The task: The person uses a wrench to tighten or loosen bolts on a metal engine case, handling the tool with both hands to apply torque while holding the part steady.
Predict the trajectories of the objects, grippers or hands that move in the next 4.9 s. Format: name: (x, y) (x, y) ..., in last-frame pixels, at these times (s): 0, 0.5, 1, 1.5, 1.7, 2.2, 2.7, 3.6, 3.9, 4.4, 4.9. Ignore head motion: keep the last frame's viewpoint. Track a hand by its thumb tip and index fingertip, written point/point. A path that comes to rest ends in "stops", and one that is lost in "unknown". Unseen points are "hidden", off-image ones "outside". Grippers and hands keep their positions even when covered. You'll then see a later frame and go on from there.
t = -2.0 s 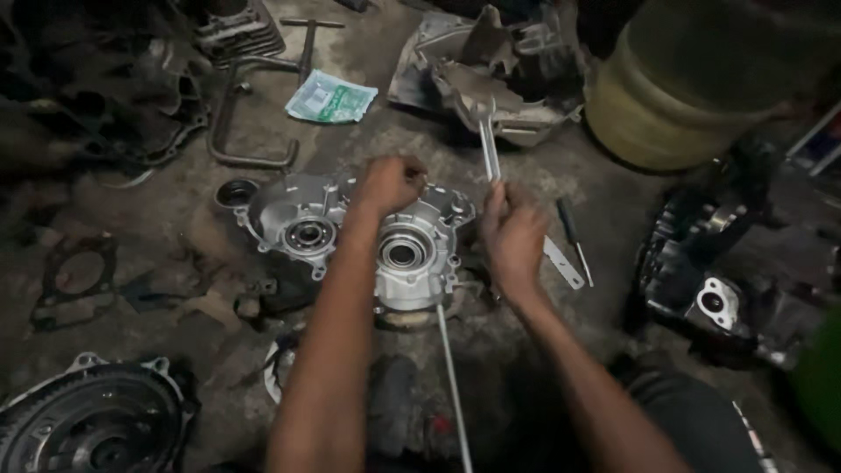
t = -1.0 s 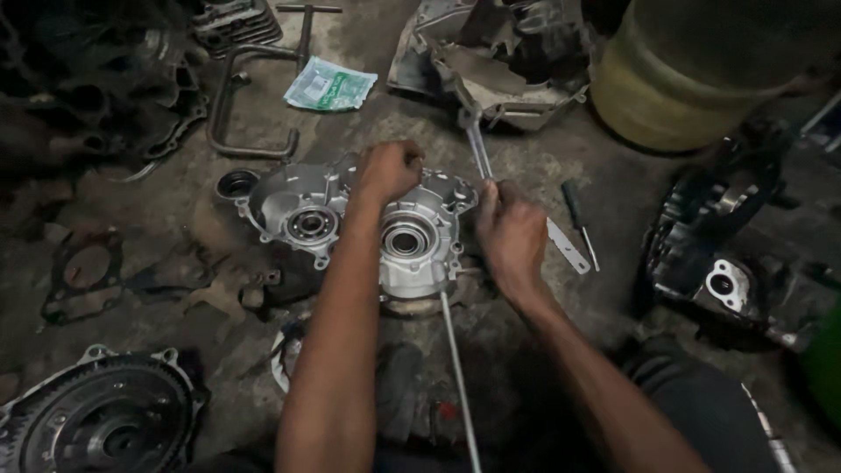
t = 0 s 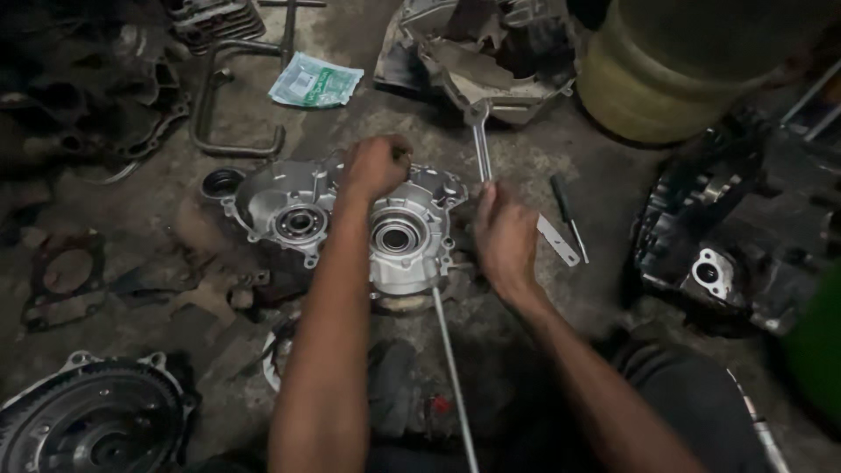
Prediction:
silver open-end wrench: (482, 151) (490, 145) (492, 142) (482, 136) (472, 156) (467, 160) (464, 176) (465, 167) (454, 190) (456, 188) (447, 189)
right hand: (488, 190)/(488, 198) (491, 185)/(488, 200) (496, 185)/(494, 196) (491, 181)/(487, 195) (486, 189)/(479, 211) (480, 190)/(483, 204) (474, 197)/(481, 212) (475, 192)/(480, 204) (461, 203)/(462, 212) (461, 201)/(466, 211) (454, 205)/(460, 216)

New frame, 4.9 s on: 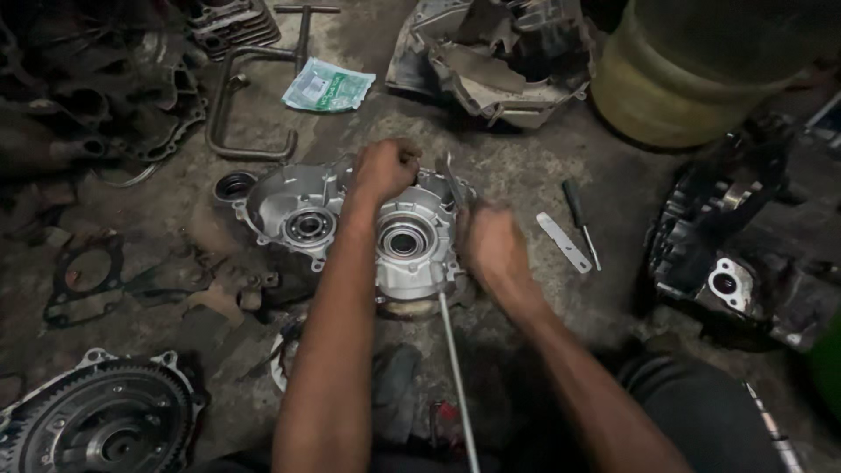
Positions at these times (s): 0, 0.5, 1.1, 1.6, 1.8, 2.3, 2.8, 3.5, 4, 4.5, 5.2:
silver open-end wrench: (456, 189) (463, 186) (459, 180) (482, 177) (509, 150) (511, 149) (511, 166) (512, 173) (496, 163) (420, 164) (408, 159)
left hand: (412, 161)/(417, 150) (410, 159)/(418, 149) (410, 157)/(415, 147) (431, 161)/(424, 151) (448, 180)/(427, 171) (430, 147)/(417, 135) (448, 144)/(433, 152) (467, 167)/(456, 150) (348, 150)/(339, 152) (338, 165)/(341, 152) (340, 173)/(339, 155)
right hand: (463, 205)/(470, 216) (466, 199)/(474, 207) (469, 197)/(473, 203) (486, 196)/(495, 200) (515, 171)/(518, 176) (527, 157)/(518, 178) (526, 175)/(521, 197) (529, 178)/(524, 203) (514, 166)/(512, 196) (436, 173)/(440, 182) (425, 165)/(432, 180)

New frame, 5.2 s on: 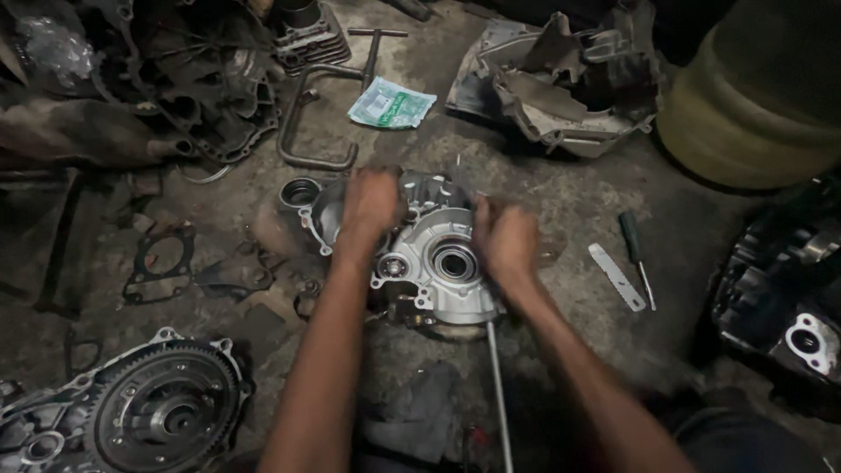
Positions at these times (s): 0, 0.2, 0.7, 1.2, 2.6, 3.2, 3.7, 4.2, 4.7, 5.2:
silver open-end wrench: (467, 187) (470, 188) (482, 163) (484, 150) (459, 207) (453, 187) (459, 192) (459, 198) (465, 182) (485, 171)
right hand: (483, 193)/(488, 208) (482, 193)/(488, 196) (481, 191)/(482, 204) (484, 194)/(483, 197) (459, 212)/(472, 201) (455, 202)/(460, 215) (461, 207)/(469, 213) (463, 208)/(469, 218) (456, 213)/(465, 223) (463, 214)/(469, 224)

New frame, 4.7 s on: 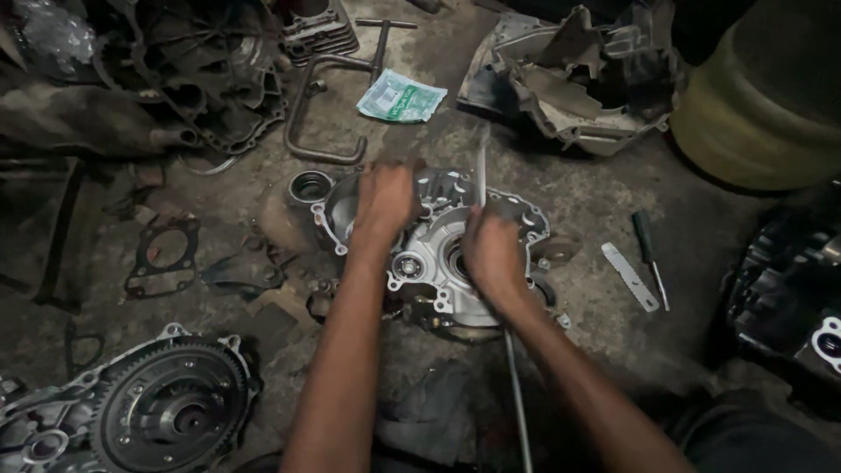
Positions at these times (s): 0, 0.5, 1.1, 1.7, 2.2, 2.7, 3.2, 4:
silver open-end wrench: (481, 176) (501, 165) (494, 160) (467, 193) (484, 167) (507, 130) (480, 148) (470, 166)
left hand: (408, 192)/(421, 163) (413, 198)/(420, 162) (411, 198)/(419, 166) (408, 195)/(420, 165) (418, 206)/(418, 165) (408, 198)/(418, 165) (408, 194)/(420, 164) (413, 202)/(420, 168)
right hand: (471, 208)/(480, 219) (478, 209)/(484, 220) (473, 197)/(466, 211) (474, 197)/(480, 211) (467, 195)/(468, 210) (488, 183)/(486, 203) (484, 184)/(486, 203) (472, 185)/(480, 205)

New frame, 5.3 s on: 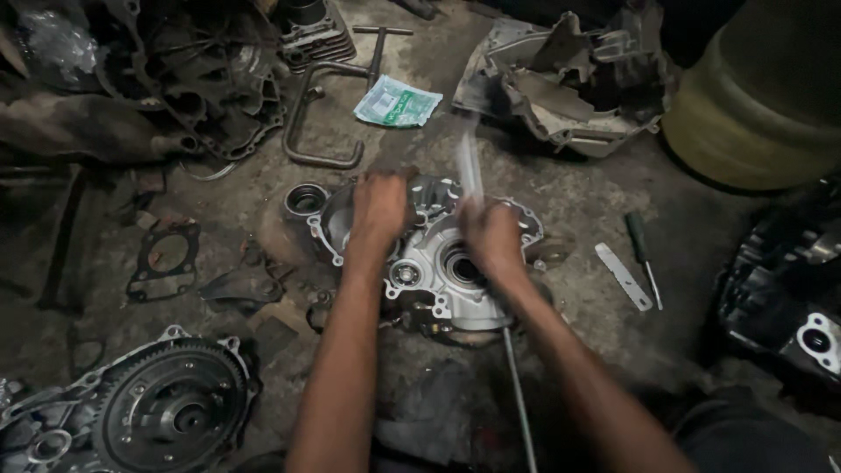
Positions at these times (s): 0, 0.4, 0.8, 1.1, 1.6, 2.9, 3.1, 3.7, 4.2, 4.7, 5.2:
silver open-end wrench: (470, 168) (459, 192) (483, 132) (486, 132) (465, 195) (472, 171) (475, 144) (480, 149) (461, 155) (445, 191) (452, 200)
right hand: (457, 197)/(460, 217) (466, 192)/(468, 211) (476, 181)/(477, 210) (477, 183)/(481, 215) (462, 209)/(460, 230) (456, 201)/(464, 224) (468, 198)/(473, 218) (462, 201)/(466, 222) (461, 206)/(462, 220) (448, 213)/(456, 224) (454, 210)/(461, 219)

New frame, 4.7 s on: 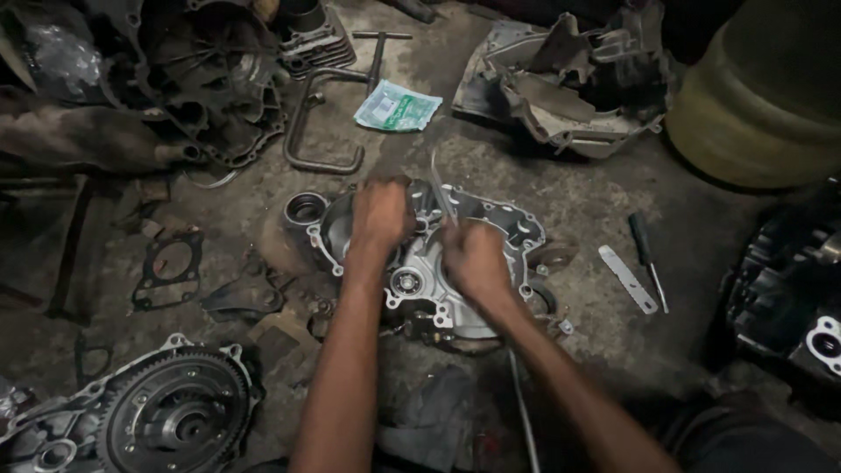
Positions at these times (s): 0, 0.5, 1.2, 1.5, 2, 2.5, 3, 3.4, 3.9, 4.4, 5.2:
silver open-end wrench: (444, 197) (451, 206) (491, 176) (489, 176) (466, 178) (472, 160) (468, 163) (456, 197) (473, 162) (483, 140) (483, 141)
left hand: (403, 207)/(409, 184) (410, 211)/(416, 173) (423, 193)/(428, 180) (420, 187)/(425, 180) (416, 173)/(420, 164) (417, 178)/(418, 168) (418, 177)/(418, 170) (417, 178)/(419, 169) (409, 175)/(416, 163) (412, 180)/(418, 169) (416, 181)/(421, 172)
right hand: (448, 219)/(455, 230) (453, 216)/(460, 225) (485, 197)/(478, 212) (483, 197)/(478, 215) (464, 208)/(470, 219) (472, 202)/(473, 220) (469, 204)/(473, 226) (452, 210)/(463, 227) (460, 205)/(470, 216) (479, 194)/(485, 223) (474, 196)/(479, 225)

